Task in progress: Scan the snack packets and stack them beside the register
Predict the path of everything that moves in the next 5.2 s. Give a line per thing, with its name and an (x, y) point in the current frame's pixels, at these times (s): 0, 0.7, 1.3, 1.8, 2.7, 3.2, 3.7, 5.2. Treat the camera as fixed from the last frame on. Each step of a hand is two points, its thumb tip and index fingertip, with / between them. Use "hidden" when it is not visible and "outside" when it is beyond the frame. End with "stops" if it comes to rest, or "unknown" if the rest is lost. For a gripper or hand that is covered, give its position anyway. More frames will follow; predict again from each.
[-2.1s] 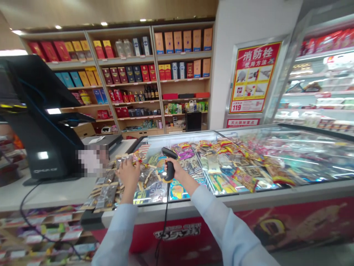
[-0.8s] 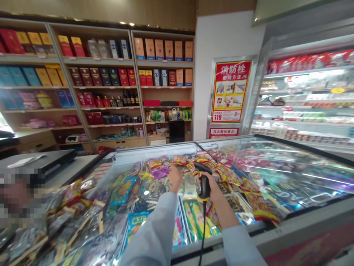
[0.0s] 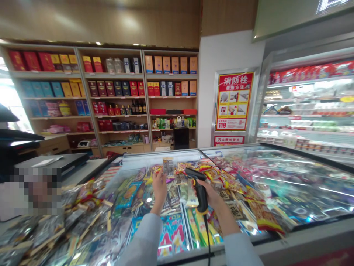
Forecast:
black and yellow barcode scanner: (200, 189) (201, 193) (202, 184) (160, 193) (114, 215) (115, 214) (123, 211) (215, 192)
clear dark snack packet with tan edges: (168, 166) (169, 166) (164, 166) (95, 190) (55, 211) (57, 212) (56, 209) hidden
left hand: (164, 174)/(163, 168) (166, 173)/(164, 167) (162, 172)/(161, 166) (105, 195)/(106, 184) (56, 222)/(52, 212) (57, 222)/(54, 212) (63, 214)/(57, 207) (182, 183)/(181, 176)
right hand: (197, 180)/(196, 184) (195, 184)/(196, 188) (198, 174)/(195, 179) (159, 184)/(155, 188) (114, 205)/(110, 212) (115, 205)/(109, 213) (124, 197)/(119, 205) (213, 182)/(212, 189)

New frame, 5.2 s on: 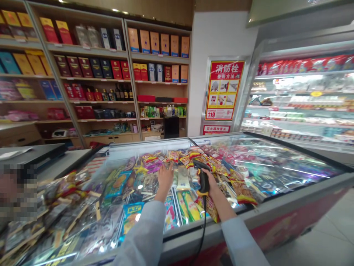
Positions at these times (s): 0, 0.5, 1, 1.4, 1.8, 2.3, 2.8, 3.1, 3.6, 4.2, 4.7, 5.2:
black and yellow barcode scanner: (204, 176) (204, 177) (204, 177) (204, 177) (203, 179) (202, 181) (202, 182) (202, 180) (200, 174) (140, 182) (122, 193) (124, 192)
clear dark snack packet with tan edges: (168, 166) (169, 167) (171, 167) (173, 168) (167, 160) (167, 154) (167, 154) (168, 154) (151, 153) (44, 185) (50, 189) (51, 192)
left hand: (173, 170)/(171, 163) (173, 170)/(171, 171) (174, 170)/(173, 168) (173, 174)/(166, 165) (167, 163)/(164, 156) (166, 159)/(163, 152) (166, 159)/(163, 151) (166, 159)/(163, 151) (147, 159)/(144, 149) (35, 192)/(29, 182) (52, 195)/(49, 190) (53, 197)/(43, 192)
right hand: (202, 168)/(201, 173) (202, 169)/(200, 173) (202, 170)/(201, 171) (202, 169)/(201, 172) (201, 170)/(197, 175) (199, 171)/(195, 176) (199, 172)/(196, 176) (199, 171)/(195, 176) (197, 167)/(194, 172) (139, 173)/(135, 179) (121, 183)/(116, 190) (123, 183)/(117, 188)

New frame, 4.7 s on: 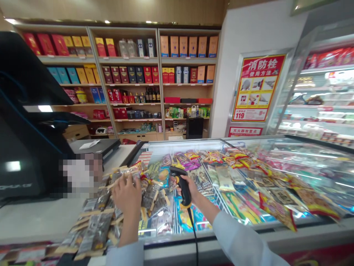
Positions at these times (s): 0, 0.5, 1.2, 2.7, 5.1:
black and yellow barcode scanner: (183, 185) (184, 184) (183, 185) (282, 168) (260, 168)
left hand: (135, 179)/(130, 174) (136, 181)/(126, 176) (134, 181)/(127, 176) (220, 165)/(215, 156) (183, 157)/(179, 153)
right hand: (181, 176)/(177, 181) (182, 176)/(177, 180) (182, 175)/(177, 179) (279, 158)/(274, 165) (259, 161)/(254, 168)

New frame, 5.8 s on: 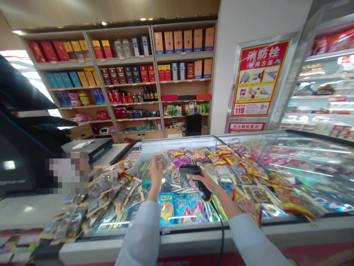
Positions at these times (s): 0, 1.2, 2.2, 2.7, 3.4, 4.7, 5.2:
black and yellow barcode scanner: (198, 180) (155, 178) (148, 187) (149, 188) (201, 156) (197, 167) (187, 176)
clear dark snack packet with tan edges: (160, 161) hidden (106, 180) (109, 180) hidden hidden hidden
small yellow and red snack packet: (176, 154) (176, 154) (176, 154) (176, 154) (176, 154) (165, 151) (164, 163)
right hand: (192, 176)/(193, 180) (153, 171)/(150, 177) (147, 180)/(144, 185) (148, 179)/(144, 186) (200, 150)/(197, 154) (195, 159)/(193, 164) (182, 171)/(182, 175)

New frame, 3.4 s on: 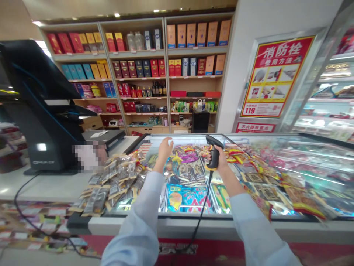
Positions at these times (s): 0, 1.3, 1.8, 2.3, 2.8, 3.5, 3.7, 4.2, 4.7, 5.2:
black and yellow barcode scanner: (214, 151) (208, 162) (200, 169) stops
small yellow and red snack packet: (176, 157) (177, 145) (176, 156) (177, 159) (176, 156) (168, 154) stops
left hand: (171, 142)/(172, 139) (179, 153)/(174, 141) (173, 160)/(173, 150) (179, 164)/(178, 157) (170, 154)/(172, 153) (161, 155)/(164, 149) (160, 156)/(161, 149) (162, 157)/(159, 151) unknown
right hand: (213, 146)/(211, 150) (207, 155)/(205, 159) (195, 164)/(194, 169) (197, 162)/(197, 167) (198, 161)/(196, 167) (197, 164)/(194, 170) (197, 164)/(194, 171) (198, 163)/(193, 169) (197, 163)/(194, 167) (198, 162)/(195, 166)

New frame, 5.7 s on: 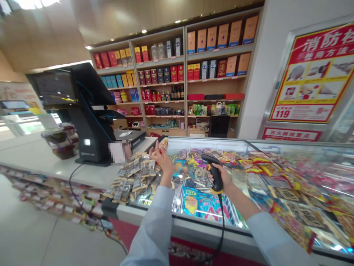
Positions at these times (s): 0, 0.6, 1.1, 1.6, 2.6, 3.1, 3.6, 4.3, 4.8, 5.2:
black and yellow barcode scanner: (215, 172) (180, 180) (180, 182) (213, 181) (289, 180) (283, 184) (288, 183) (249, 176) (237, 180) (234, 179)
small yellow and red snack packet: (163, 145) (148, 159) (147, 159) (147, 158) hidden hidden hidden hidden hidden hidden
small yellow and red snack packet: (228, 158) (228, 158) (228, 158) (228, 158) (228, 156) (227, 157) (227, 160) (201, 144) (196, 148) (196, 150)
left hand: (161, 148)/(158, 143) (150, 160)/(143, 153) (146, 161)/(145, 157) (145, 156)/(141, 153) (235, 155)/(230, 148) (237, 162)/(232, 154) (238, 155)/(236, 153) (206, 153)/(199, 142) (198, 157)/(193, 146) (197, 158)/(193, 147)
right hand: (212, 164)/(209, 167) (178, 172)/(176, 176) (179, 175)/(175, 179) unknown

